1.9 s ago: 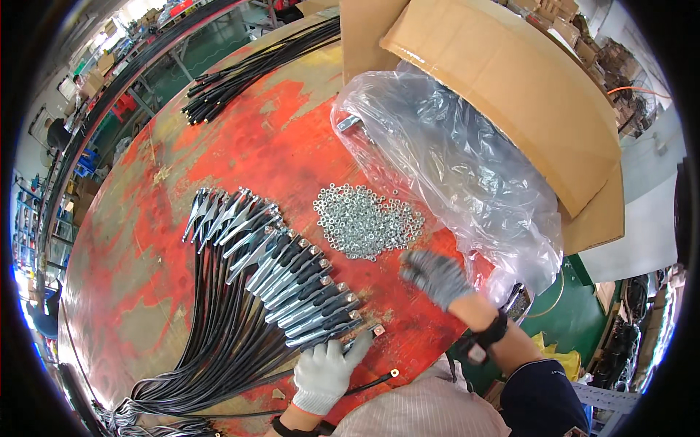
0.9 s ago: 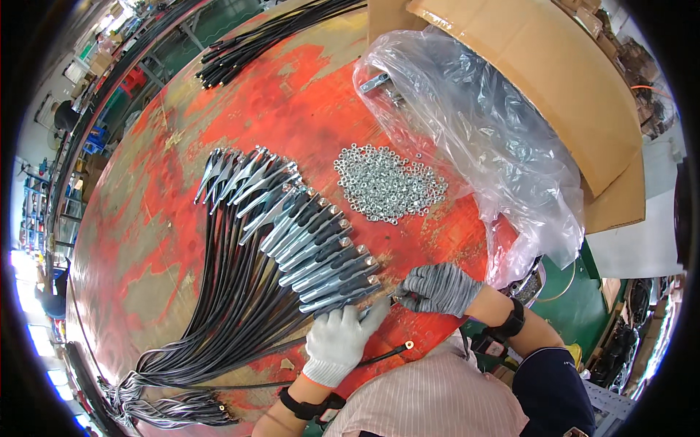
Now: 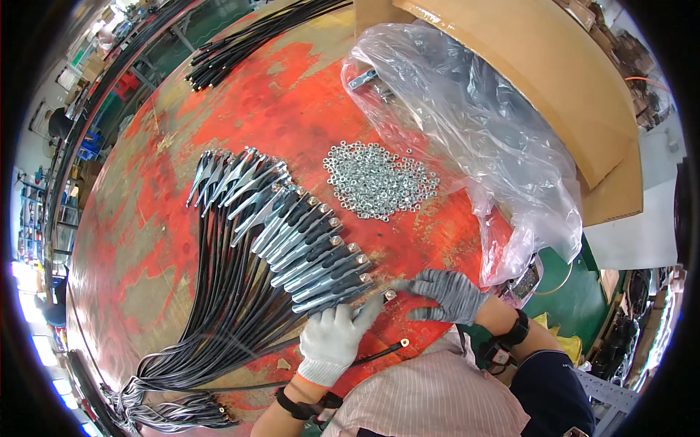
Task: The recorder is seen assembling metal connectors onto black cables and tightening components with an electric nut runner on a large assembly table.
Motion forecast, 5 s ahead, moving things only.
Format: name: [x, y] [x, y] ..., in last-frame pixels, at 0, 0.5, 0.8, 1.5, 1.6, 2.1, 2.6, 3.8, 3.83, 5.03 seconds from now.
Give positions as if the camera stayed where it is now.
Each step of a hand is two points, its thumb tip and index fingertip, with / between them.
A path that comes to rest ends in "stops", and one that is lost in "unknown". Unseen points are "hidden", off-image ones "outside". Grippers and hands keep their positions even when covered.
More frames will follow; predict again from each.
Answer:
silver spring clamp: hidden hidden hidden hidden hidden [460, 309] [427, 332] [421, 336] [415, 337] [434, 311]
black cable with ring terminal: [380, 354] [380, 354] [380, 354] [380, 352] [382, 351] [357, 342] [374, 332] [359, 342] [360, 343] [363, 335]
small silver nut: [390, 295] [379, 286] [379, 281] [381, 280] [381, 280] [381, 280] hidden hidden hidden hidden
left hand: [357, 318]/[374, 299] [353, 301]/[357, 283] [353, 298]/[356, 276] [362, 351]/[357, 341] [368, 362]/[360, 352] [342, 357]/[337, 345] [356, 351]/[353, 334] [345, 356]/[345, 342] [346, 357]/[346, 343] [346, 350]/[345, 336]
right hand: [407, 316]/[401, 292] [529, 194]/[533, 161] [531, 186]/[525, 164] [520, 204]/[516, 177] [514, 212]/[511, 188] [501, 303]/[490, 290] [460, 303]/[448, 302] [445, 334]/[436, 320] [442, 335]/[431, 321] [449, 316]/[437, 286]

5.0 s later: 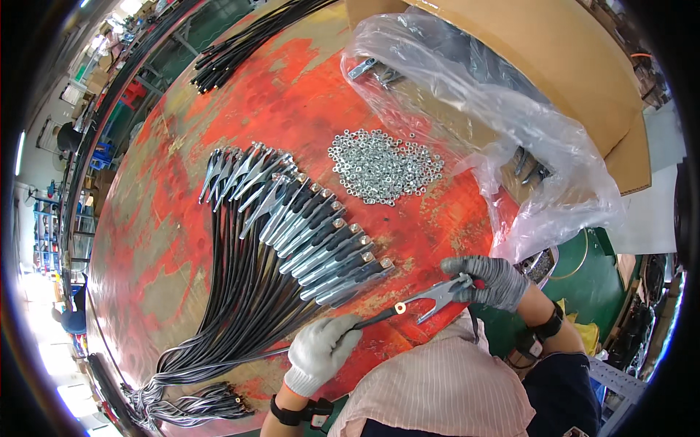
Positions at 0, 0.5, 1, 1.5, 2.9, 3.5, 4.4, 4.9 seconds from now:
silver spring clamp: [443, 294] [437, 307] [396, 331] [396, 343] [375, 351] [369, 353] [363, 343] [359, 342]
black cable with ring terminal: [373, 320] [373, 323] [358, 339] [364, 353] [350, 358] [280, 348] [271, 360] [271, 360]
left hand: [355, 335]/[355, 321] [358, 336]/[357, 323] [355, 349]/[358, 336] [356, 362]/[360, 348] [363, 362]/[361, 350] [363, 364]/[360, 352] [344, 366]/[350, 348] [344, 361]/[351, 340]
right hand: [458, 299]/[445, 268] [466, 302]/[453, 294] [422, 327]/[409, 314] [415, 337]/[397, 326] [389, 350]/[372, 336] [385, 354]/[369, 341] [387, 337]/[365, 321] [387, 318]/[365, 313]

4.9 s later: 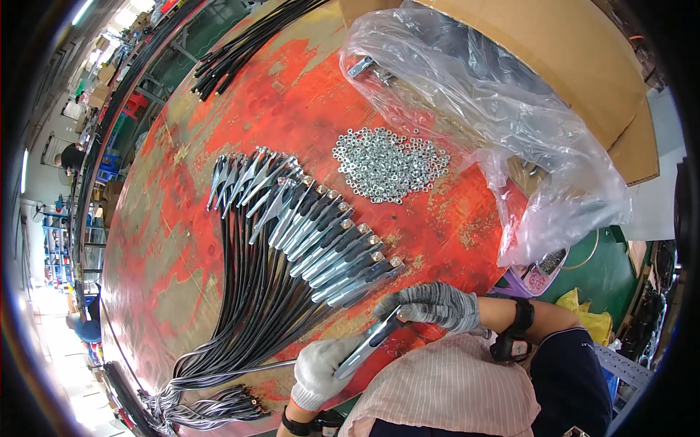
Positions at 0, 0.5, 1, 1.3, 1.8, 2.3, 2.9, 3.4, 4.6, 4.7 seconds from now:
silver spring clamp: [371, 342] [382, 310] [390, 300] [389, 302] [385, 301] [384, 302] [384, 302] [386, 304] [371, 299] [371, 299]
black cable with ring terminal: [284, 363] [313, 347] [318, 340] [317, 343] [316, 341] [315, 341] [316, 342] [317, 342] hidden hidden
small silver nut: hidden hidden hidden [433, 186] [411, 284] [409, 285] [410, 287] [412, 288] hidden hidden
left hand: [356, 360]/[362, 339] [384, 323]/[394, 301] [384, 313]/[400, 294] [381, 315]/[401, 294] [381, 313]/[399, 291] [381, 313]/[399, 293] [384, 313]/[399, 294] [383, 313]/[401, 294] [328, 272]/[320, 248] [309, 259]/[296, 234]
right hand: [397, 318]/[375, 312] [405, 296]/[390, 288] [437, 197]/[439, 183] [435, 202]/[438, 192] [417, 293]/[416, 283] [411, 294]/[412, 282] [412, 299]/[405, 288] [413, 302]/[407, 282] [392, 290]/[371, 245] [392, 290]/[372, 244]

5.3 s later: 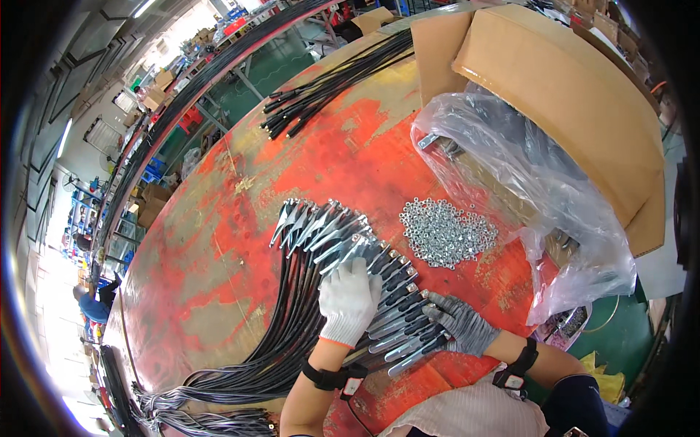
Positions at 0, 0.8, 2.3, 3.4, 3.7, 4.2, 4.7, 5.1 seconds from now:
silver spring clamp: [418, 355] [435, 398] stops
silver clamp with black cable: [415, 344] [434, 388] stops
bunch of black cables with silver clamps: [381, 290] [413, 340] [415, 340] [413, 339] [411, 337] [410, 340] [409, 336] [412, 330]
left hand: [375, 276]/[359, 266] [400, 314]/[399, 299] outside outside [298, 397]/[315, 378] [364, 243]/[363, 222] [382, 280]/[372, 261] [397, 300]/[392, 286]
right hand: [434, 345]/[423, 309] [477, 384]/[449, 358] [421, 346]/[409, 300] [419, 338]/[405, 292] [417, 335]/[402, 292] [420, 336]/[407, 295] [419, 340]/[404, 301] [419, 340]/[412, 286]

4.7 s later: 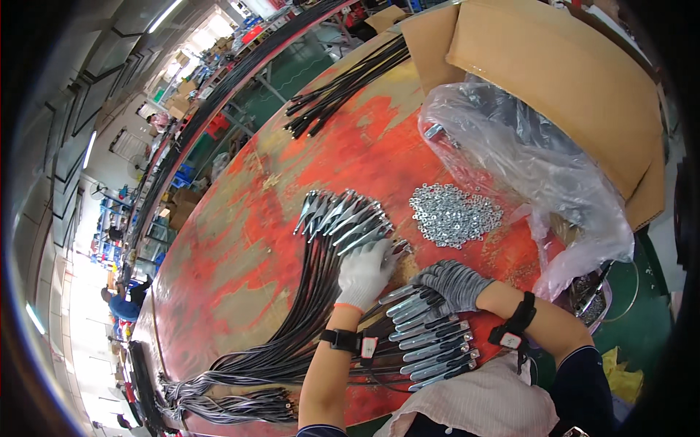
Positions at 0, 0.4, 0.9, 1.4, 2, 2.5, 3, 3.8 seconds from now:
bunch of black cables with silver clamps: [419, 314] [421, 307] [412, 304] [412, 300] [409, 289] [404, 284] [396, 273] [397, 293]
left hand: [393, 260]/[385, 242] [407, 278]/[404, 266] [380, 245]/[371, 229] [372, 235]/[337, 196] [400, 258]/[381, 225] [335, 220]/[313, 207] [353, 213]/[342, 211] [364, 219]/[345, 221]
right hand: [429, 319]/[415, 281] [429, 318]/[423, 266] [420, 302]/[412, 267] [418, 306]/[413, 270] [428, 281]/[425, 250] [387, 252]/[395, 237] [387, 253]/[394, 236] [536, 319]/[540, 303]

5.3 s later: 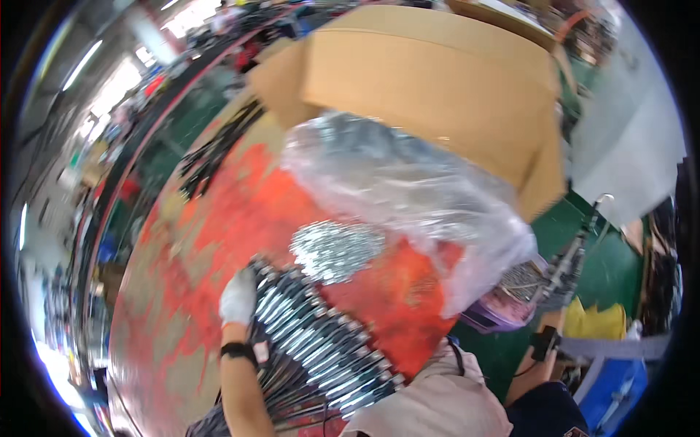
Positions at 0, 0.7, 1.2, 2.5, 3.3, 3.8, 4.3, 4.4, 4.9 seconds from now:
electric nut runner: [562, 268] [500, 134] [237, 179] [236, 201] [239, 210] [244, 210] [278, 189] [274, 192] [277, 198]
bunch of black cables with silver clamps: [317, 339] [319, 316] [311, 306] [309, 308] [310, 312] [310, 316] [310, 325] stops
left hand: [248, 275]/[247, 280] [253, 269]/[257, 267] [254, 272]/[259, 271] [254, 272]/[258, 271] [252, 273]/[257, 271] [255, 276]/[259, 272] [284, 284]/[279, 273] stops
right hand: [569, 258]/[552, 256] [475, 161]/[501, 101] [227, 203]/[226, 175] [231, 233]/[220, 199] [238, 248]/[226, 210] [240, 242]/[231, 206] [264, 223]/[262, 185] [261, 228]/[258, 189] [264, 237]/[257, 195]

